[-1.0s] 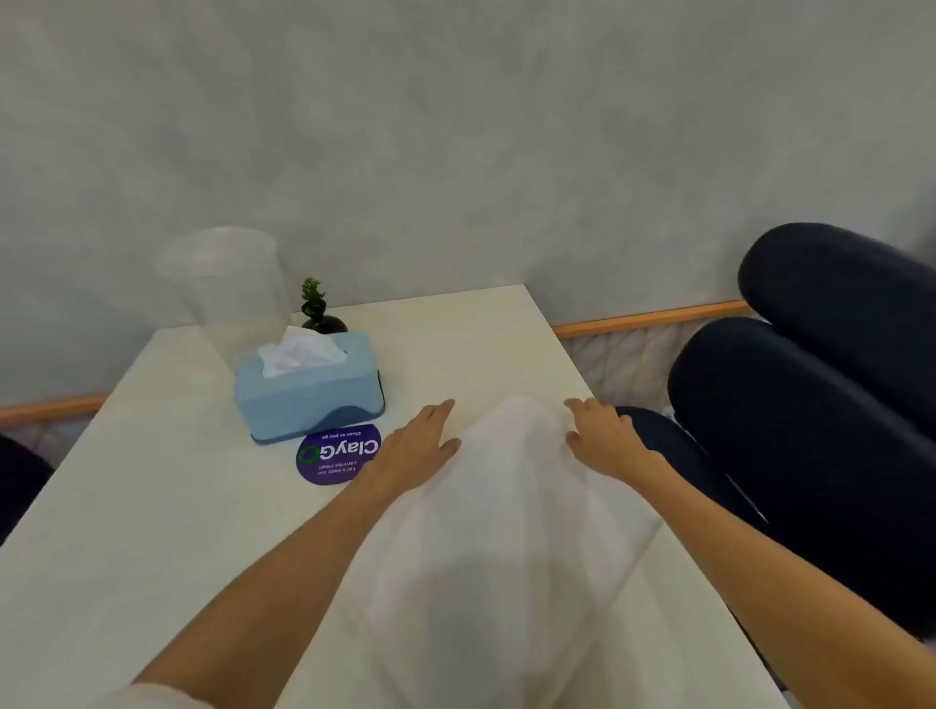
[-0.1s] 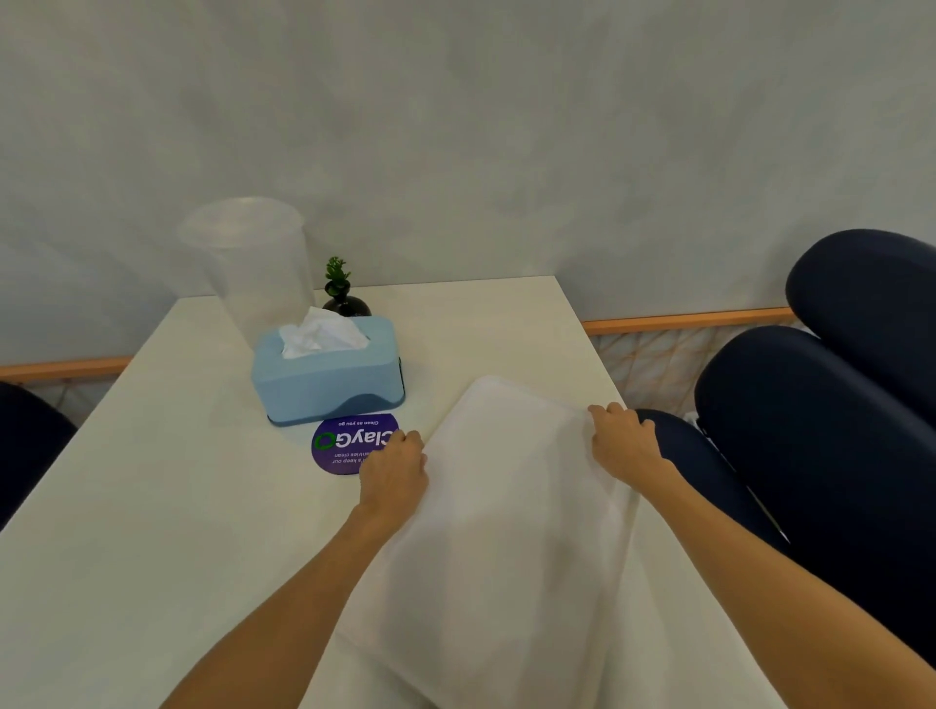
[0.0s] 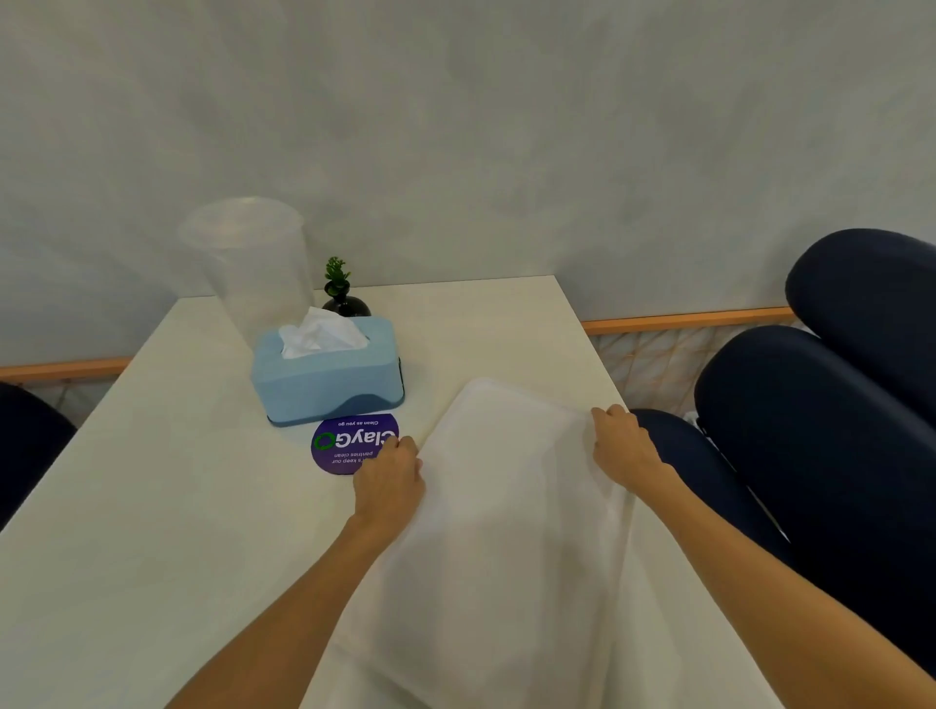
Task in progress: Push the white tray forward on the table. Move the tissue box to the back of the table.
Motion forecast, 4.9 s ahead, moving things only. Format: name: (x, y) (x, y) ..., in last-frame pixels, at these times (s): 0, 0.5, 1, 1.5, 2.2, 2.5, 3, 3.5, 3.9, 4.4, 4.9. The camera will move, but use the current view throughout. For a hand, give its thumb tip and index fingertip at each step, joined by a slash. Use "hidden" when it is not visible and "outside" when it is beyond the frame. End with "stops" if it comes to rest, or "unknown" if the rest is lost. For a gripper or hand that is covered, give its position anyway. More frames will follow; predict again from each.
white plastic tray: (494, 529) (496, 510) (522, 502) (534, 461) (546, 458) stops
light blue tissue box: (328, 370) (328, 370) (328, 370) (328, 370) (328, 370) (328, 370) (328, 366) (326, 346) (378, 277) (474, 281) (496, 284)
left hand: (418, 456)/(406, 445) (398, 467)/(384, 456) (420, 497)/(408, 479) (443, 462)/(432, 444) (426, 409)/(423, 395) (316, 346)/(307, 325) (268, 357)/(257, 382) (278, 345)/(272, 352) (334, 284)/(321, 275) (439, 274)/(424, 278) (470, 273)/(456, 286)
right hand: (606, 432)/(599, 418) (605, 458)/(602, 439) (625, 443)/(614, 430) (616, 416)/(612, 418) (552, 385)/(546, 363) (434, 372)/(434, 318) (370, 344)/(397, 350) (367, 332)/(389, 327) (423, 271)/(440, 258) (507, 272)/(515, 274) (525, 275)/(530, 281)

